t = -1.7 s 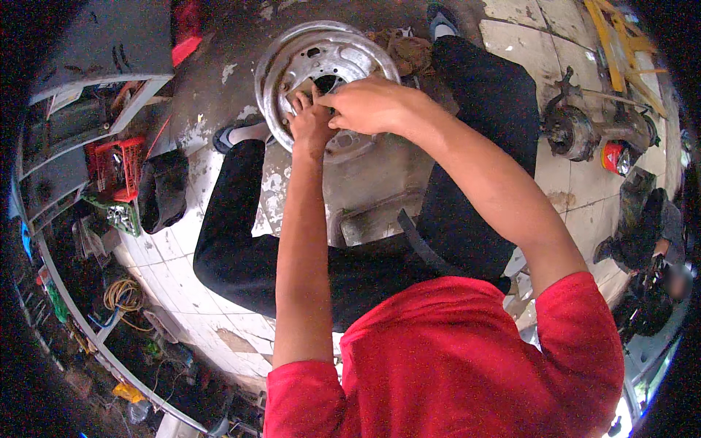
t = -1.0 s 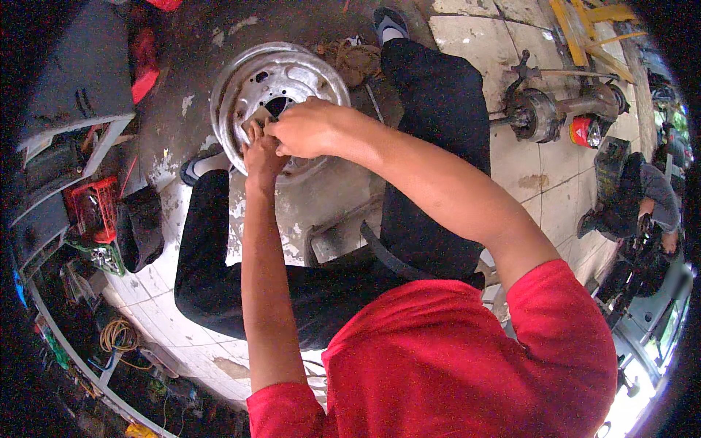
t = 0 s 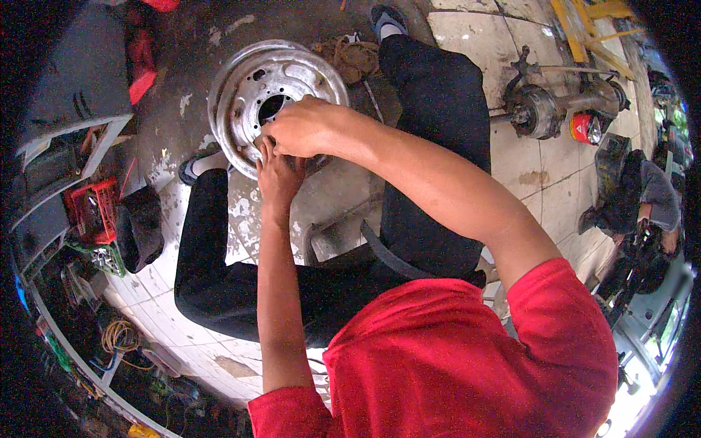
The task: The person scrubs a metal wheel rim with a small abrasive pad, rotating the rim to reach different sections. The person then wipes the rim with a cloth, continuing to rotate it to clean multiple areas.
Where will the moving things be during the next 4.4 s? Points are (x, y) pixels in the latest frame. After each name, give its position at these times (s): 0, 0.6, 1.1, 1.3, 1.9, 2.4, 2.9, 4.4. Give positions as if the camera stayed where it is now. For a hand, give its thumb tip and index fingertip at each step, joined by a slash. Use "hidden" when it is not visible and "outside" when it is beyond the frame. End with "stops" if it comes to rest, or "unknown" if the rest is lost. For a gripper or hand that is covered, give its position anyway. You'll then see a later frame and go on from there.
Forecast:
small tan abrasive pad: (264, 141) (270, 141) (252, 124) (255, 126) (265, 134) (256, 131) (247, 128) (264, 136)
left hand: (301, 158)/(282, 137) (298, 151)/(272, 134) (278, 149)/(259, 128) (289, 175)/(269, 154) (284, 147)/(263, 132) (293, 159)/(280, 134) (271, 156)/(259, 131) (296, 169)/(278, 140)
right hand: (279, 153)/(280, 138) (280, 130)/(284, 123) (270, 171)/(269, 165) (262, 177)/(263, 170) (269, 224)/(266, 214) (273, 156)/(274, 149) (271, 163)/(272, 151) (281, 170)/(272, 151)

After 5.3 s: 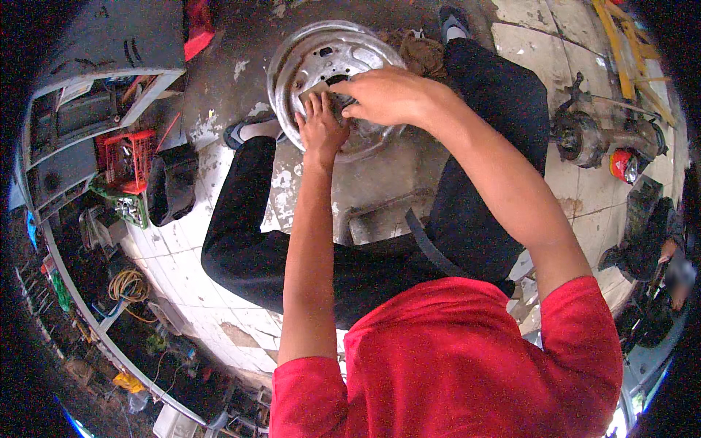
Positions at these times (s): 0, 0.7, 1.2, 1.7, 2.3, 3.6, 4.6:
small tan abrasive pad: (315, 94) (317, 94) (319, 95) (323, 110) stops
left hand: (347, 115)/(323, 92) (349, 118)/(326, 93) (347, 125)/(329, 94) (355, 135)/(335, 106) (355, 137)/(339, 110) (350, 127)/(333, 106) (355, 130)/(337, 106)
right hand: (348, 115)/(336, 90) (349, 120)/(338, 95) (347, 125)/(340, 106) (346, 128)/(336, 109) (348, 130)/(340, 112) (345, 126)/(338, 109) (348, 126)/(345, 111)

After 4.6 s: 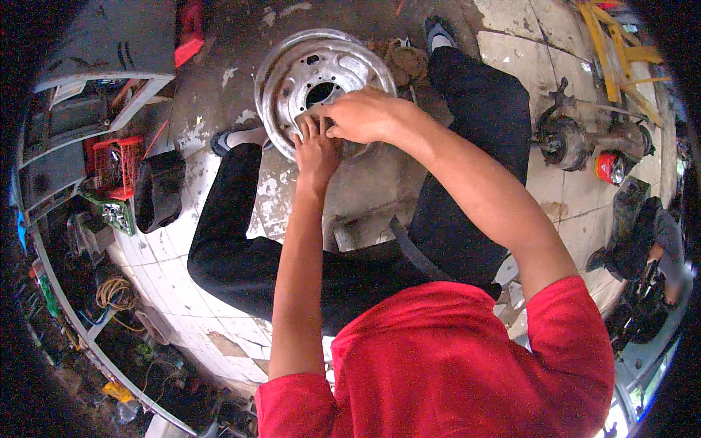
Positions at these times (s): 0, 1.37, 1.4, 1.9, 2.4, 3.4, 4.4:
small tan abrasive pad: (311, 115) (316, 128) (316, 129) (303, 108) (301, 103) (315, 124) (296, 103)
left hand: (338, 139)/(321, 115) (346, 148)/(321, 127) (348, 151)/(323, 130) (337, 137)/(313, 108) (336, 131)/(311, 100) (359, 150)/(335, 124) (326, 127)/(308, 97)

